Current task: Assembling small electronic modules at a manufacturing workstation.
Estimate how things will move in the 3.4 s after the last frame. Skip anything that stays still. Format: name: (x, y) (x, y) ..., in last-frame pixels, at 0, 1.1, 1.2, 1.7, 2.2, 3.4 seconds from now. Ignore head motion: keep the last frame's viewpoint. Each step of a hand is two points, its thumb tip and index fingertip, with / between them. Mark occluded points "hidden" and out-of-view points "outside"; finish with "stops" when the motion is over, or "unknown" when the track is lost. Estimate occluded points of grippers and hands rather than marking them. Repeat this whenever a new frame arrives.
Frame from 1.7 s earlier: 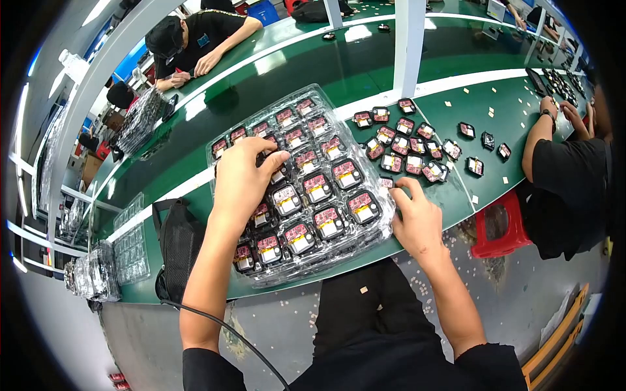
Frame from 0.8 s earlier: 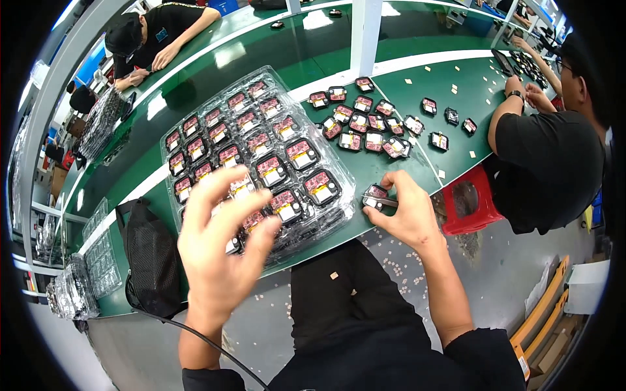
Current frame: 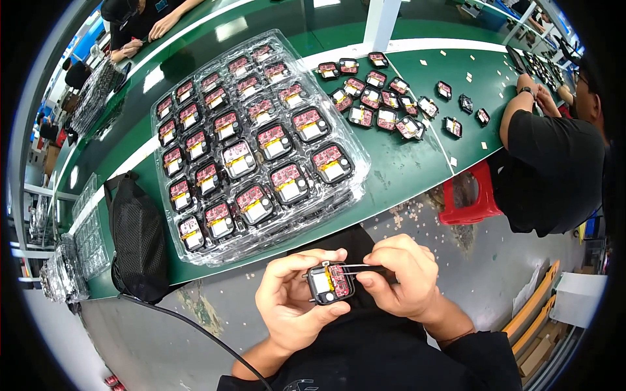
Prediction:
metal tweezers: (358, 268) (346, 262) (347, 261) (345, 262) (346, 263) (380, 163)
black module with red circuit board: (330, 282) (330, 277) (329, 277) (331, 277) (329, 277) (237, 234)
left hand: (350, 310)/(310, 259) (347, 303)/(318, 255) (347, 301)/(318, 253) (346, 305)/(317, 252) (344, 301)/(317, 254) (264, 255)/(207, 215)
right hand: (348, 279)/(365, 257) (354, 265)/(365, 257) (356, 263)/(366, 257) (352, 267)/(364, 257) (352, 268)/(362, 258) (374, 163)/(379, 138)

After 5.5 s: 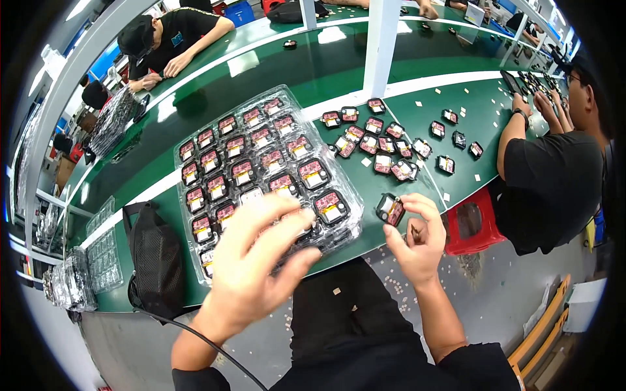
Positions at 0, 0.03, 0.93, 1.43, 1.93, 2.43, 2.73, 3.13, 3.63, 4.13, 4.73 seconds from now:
metal tweezers: (415, 233) (414, 241) (350, 271) (353, 274) (353, 275) (351, 275) (349, 275) (349, 276) (354, 271) (396, 207) (397, 174)
black module with red circuit board: (390, 209) (388, 218) (339, 282) (343, 284) (342, 284) (339, 285) (338, 285) (339, 285) (332, 288) (263, 164) (270, 158)
left hand: (310, 247)/(304, 211) (323, 265)/(318, 229) (340, 302)/(328, 261) (345, 302)/(336, 262) (344, 302)/(335, 262) (344, 302)/(333, 262) (342, 302)/(330, 261) (342, 303)/(331, 261) (339, 310)/(321, 266) (274, 173)/(260, 159) (279, 182)/(271, 158)
right hand: (385, 229)/(403, 206) (382, 239)/(402, 213) (366, 276)/(361, 265) (366, 279)/(363, 266) (364, 280)/(361, 269) (363, 280)/(360, 270) (362, 281)/(359, 270) (364, 283)/(360, 269) (364, 272)/(362, 260) (398, 212)/(398, 205) (395, 184)/(404, 169)

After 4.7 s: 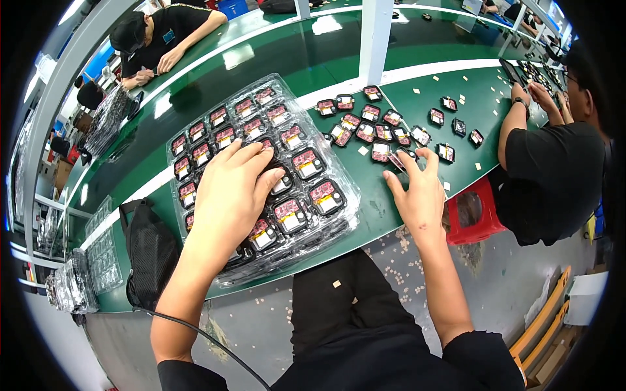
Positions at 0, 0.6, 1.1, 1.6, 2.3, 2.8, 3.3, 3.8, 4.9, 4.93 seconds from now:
metal tweezers: (396, 163) (409, 192) (407, 208) (416, 217) (416, 232) (389, 312) (341, 275) stops
black module with red circuit board: (406, 157) (403, 173) (395, 186) (396, 192) (399, 204) (342, 290) (319, 282) (321, 281) (325, 286) (325, 286)
left hand: (274, 173)/(266, 149) (284, 179)/(266, 146) (286, 180)/(268, 148) (285, 176)/(265, 144) (249, 155)/(229, 133) (328, 298)/(346, 247) (332, 312)/(314, 259) (331, 307)/(309, 260) (339, 310)/(315, 263) (339, 310)/(316, 263)
right hand: (394, 173)/(404, 157) (398, 191)/(405, 170) (389, 205)/(396, 183) (391, 211)/(398, 189) (389, 226)/(400, 201) (347, 314)/(354, 267) (346, 281)/(344, 268) (348, 274)/(349, 261) (351, 274)/(354, 265) (352, 274)/(353, 265)

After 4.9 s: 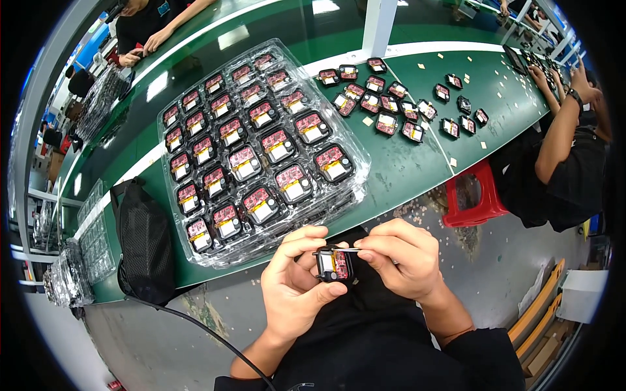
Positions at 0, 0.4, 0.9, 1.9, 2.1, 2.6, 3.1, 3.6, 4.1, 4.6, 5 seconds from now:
metal tweezers: (350, 249) (345, 250) (390, 149) (375, 154) (375, 158) (378, 165) (423, 195) (395, 262) (355, 251) stops
black module with red circuit board: (334, 264) (332, 262) (276, 241) (249, 92) stops
black module with red circuit board: (386, 124) (386, 124) (386, 124) (384, 136) (383, 140) (379, 160) (412, 175) (368, 259) (350, 262) stops
left hand: (347, 291)/(320, 239) (344, 288)/(315, 240) (305, 271)/(248, 222) (258, 108)/(252, 95) (261, 109)/(255, 98) (263, 115)/(256, 98) (277, 133)/(274, 99) (362, 293)/(349, 227) (358, 296)/(323, 238) stops
right hand: (358, 251)/(361, 242) (352, 253)/(357, 243) (384, 161)/(391, 143) (374, 162)/(380, 143) (377, 160)/(383, 144) (373, 172)/(384, 162) (395, 194)/(416, 176) (367, 292)/(391, 232) (366, 257)/(376, 244) stops

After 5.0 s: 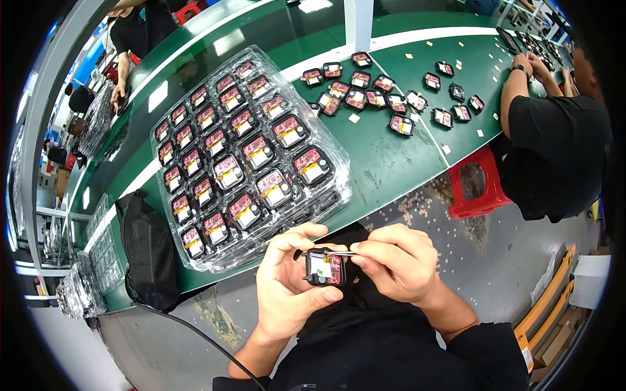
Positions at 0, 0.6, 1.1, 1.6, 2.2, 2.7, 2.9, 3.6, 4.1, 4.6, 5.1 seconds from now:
metal tweezers: (342, 253) (338, 252) (339, 253) (340, 255) (337, 255) (337, 257) (336, 257) (335, 259) (380, 191) (389, 153) (392, 159)
black module with red circuit board: (325, 267) (325, 266) (325, 267) (323, 268) (324, 269) (320, 271) (319, 270) (322, 273) (295, 278) (206, 93) (231, 83)
left hand: (343, 297)/(309, 242) (344, 292)/(306, 245) (345, 293)/(307, 245) (341, 291)/(307, 244) (342, 291)/(308, 246) (338, 293)/(302, 245) (337, 294)/(300, 245) (340, 296)/(303, 249) (322, 309)/(270, 260) (211, 96)/(201, 81) (232, 89)/(224, 82)
right hand: (353, 257)/(359, 246) (348, 260)/(353, 247) (349, 261)/(352, 248) (350, 263)/(353, 248) (352, 261)/(353, 248) (349, 265)/(351, 250) (351, 264)/(352, 252) (349, 266)/(352, 254) (378, 199)/(382, 184) (392, 155)/(403, 133) (392, 157)/(404, 134)

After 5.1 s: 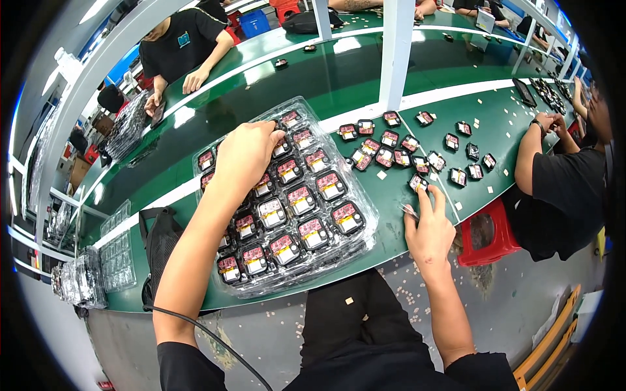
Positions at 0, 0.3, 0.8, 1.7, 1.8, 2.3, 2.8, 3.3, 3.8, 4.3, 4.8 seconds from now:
metal tweezers: (410, 212) (410, 213) (409, 212) (431, 276) (429, 282) (398, 316) (380, 297) (378, 293) (355, 292) stops
black module with red circuit board: (419, 183) (418, 184) (414, 188) (411, 246) (407, 256) (368, 300) (361, 306) (362, 319) (347, 298) stops
left hand: (276, 134)/(268, 125) (275, 135)/(268, 127) (284, 145)/(273, 126) (357, 267)/(357, 228) (365, 284)/(364, 244) (345, 312)/(367, 282) (360, 336)/(347, 294) (359, 339)/(358, 307) (351, 322)/(328, 283) stops
right hand: (410, 210)/(422, 191) (411, 210)/(422, 191) (410, 210)/(420, 192) (398, 258)/(423, 237) (393, 268)/(419, 246) (370, 311)/(387, 279) (363, 307)/(370, 289) (357, 316)/(367, 297) (366, 300)/(365, 283) (373, 304)/(368, 288) (368, 299)/(367, 289)

